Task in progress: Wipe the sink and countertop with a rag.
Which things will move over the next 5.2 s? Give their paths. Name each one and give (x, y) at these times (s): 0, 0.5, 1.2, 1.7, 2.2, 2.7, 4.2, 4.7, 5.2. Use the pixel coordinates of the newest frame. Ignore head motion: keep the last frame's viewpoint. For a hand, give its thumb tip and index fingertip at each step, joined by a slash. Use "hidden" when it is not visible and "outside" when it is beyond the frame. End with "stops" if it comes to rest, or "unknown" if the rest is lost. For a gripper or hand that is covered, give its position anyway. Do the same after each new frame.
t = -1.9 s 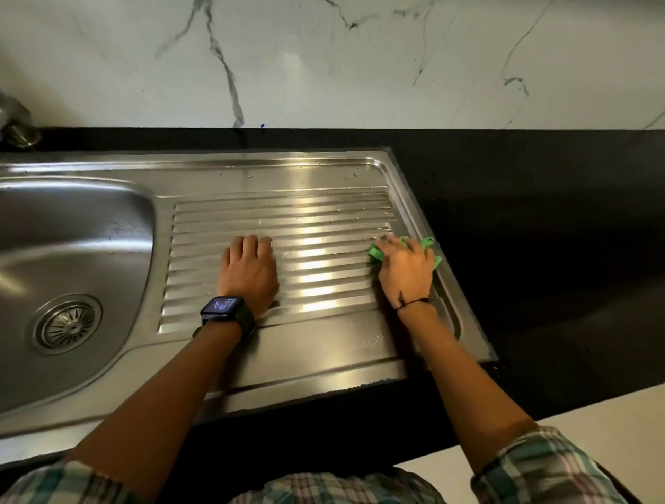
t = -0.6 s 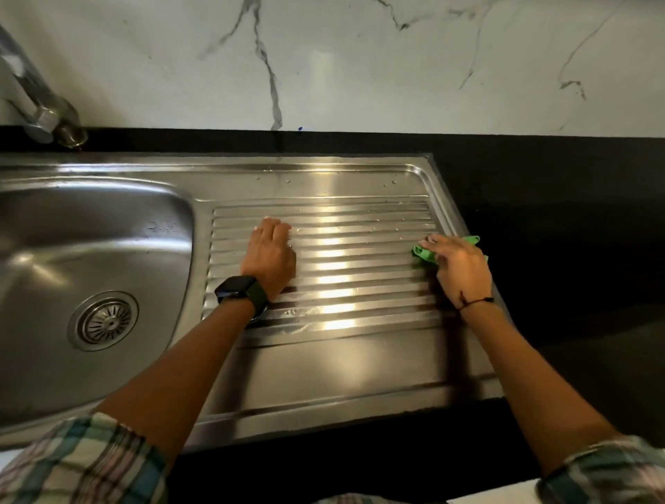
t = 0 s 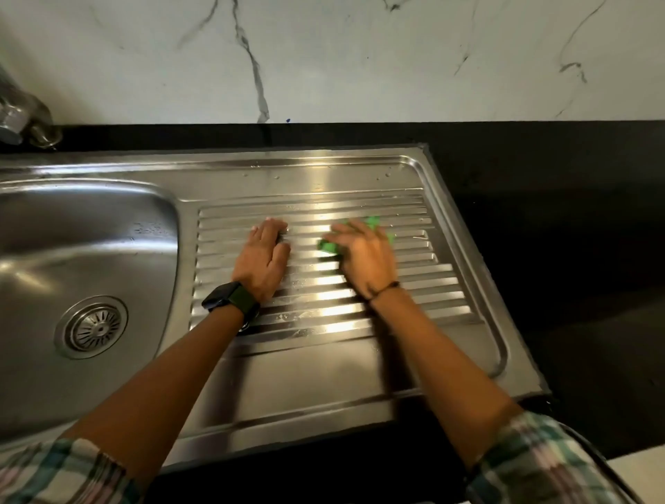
green rag: (353, 237) (314, 231) (361, 221) (410, 213) (292, 200) (416, 203) (295, 177) (408, 181) (438, 247)
left hand: (284, 242)/(287, 229) (278, 231)/(280, 213) (283, 224)/(281, 210) (273, 221)/(272, 208) (267, 208)/(265, 201) (299, 202)/(284, 188) (285, 183)/(277, 168) (341, 203)/(329, 182) (407, 211)/(397, 191)
right hand: (349, 256)/(325, 234) (301, 244)/(290, 230) (353, 235)/(337, 215) (406, 224)/(389, 203) (255, 218)/(251, 209) (409, 213)/(397, 193) (274, 196)/(267, 190) (405, 180)/(399, 179) (439, 260)/(434, 244)

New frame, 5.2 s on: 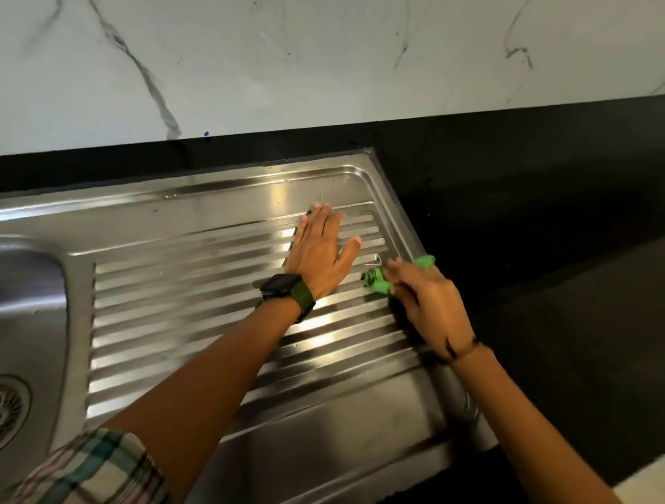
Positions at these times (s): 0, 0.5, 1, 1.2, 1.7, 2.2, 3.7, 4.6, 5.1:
green rag: (393, 276) (411, 305) (349, 171) (356, 157) (333, 171) (255, 178) (205, 197) (65, 211) (290, 160)
left hand: (354, 237)/(343, 210) (352, 238)/(339, 212) (329, 224)/(314, 197) (268, 211)/(246, 181) (246, 210)/(218, 173) (236, 210)/(223, 175) (78, 235)/(61, 203) (42, 240)/(11, 200) (6, 236)/(9, 210)
right hand: (395, 291)/(387, 273) (413, 323)/(405, 293) (354, 175)/(349, 153) (360, 164)/(364, 147) (325, 180)/(334, 151) (232, 194)/(220, 183) (201, 213)/(207, 199) (96, 224)/(62, 221) (298, 172)/(298, 154)

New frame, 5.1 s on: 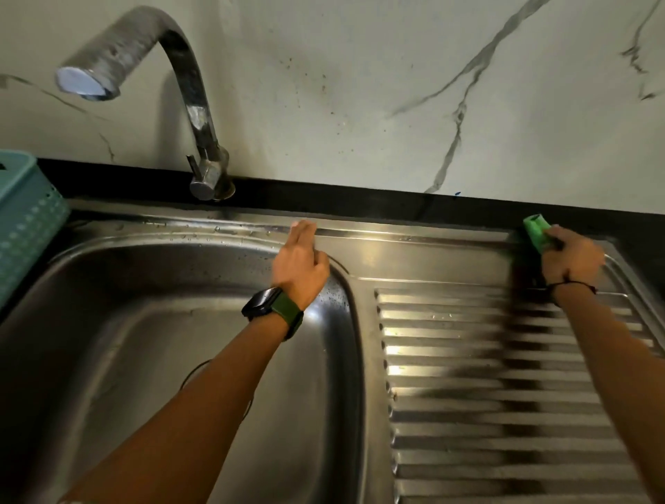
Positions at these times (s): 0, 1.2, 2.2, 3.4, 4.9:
green rag: (539, 234) (213, 225) (119, 218) (209, 232) (488, 419)
left hand: (314, 249)/(313, 228) (121, 265)/(122, 232) (94, 265)/(100, 246) (137, 313)/(126, 275) outside/(334, 481)
right hand: (553, 248)/(549, 230) (220, 244)/(209, 237) (113, 238)/(107, 218) (221, 240)/(206, 231) (539, 454)/(495, 429)

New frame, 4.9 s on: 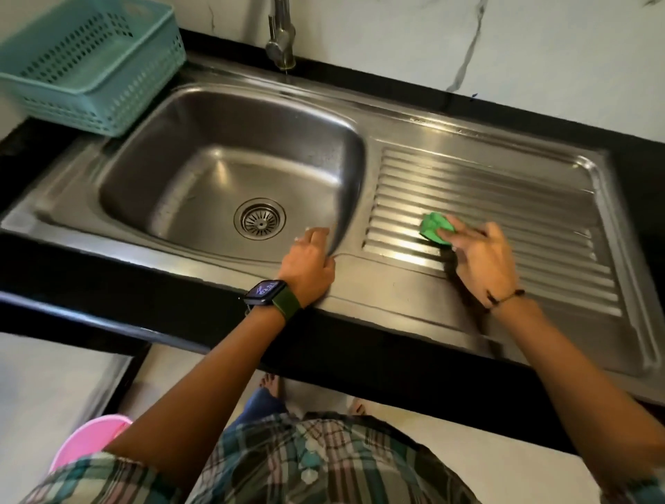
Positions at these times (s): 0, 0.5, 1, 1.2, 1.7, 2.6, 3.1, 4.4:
green rag: (439, 229) (377, 240) (495, 269) (399, 256) (448, 290) (402, 300) (229, 256) (59, 116)
left hand: (328, 255)/(328, 229) (332, 252)/(324, 234) (338, 250)/(331, 235) (341, 249)/(335, 236) (338, 247)/(340, 235) (305, 243)/(309, 221) (208, 234)/(204, 216) outside
right hand: (467, 251)/(442, 236) (384, 251)/(365, 232) (503, 292)/(484, 265) (399, 269)/(384, 247) (456, 320)/(439, 298) (420, 323)/(393, 310) (240, 272)/(216, 260) (84, 103)/(47, 93)

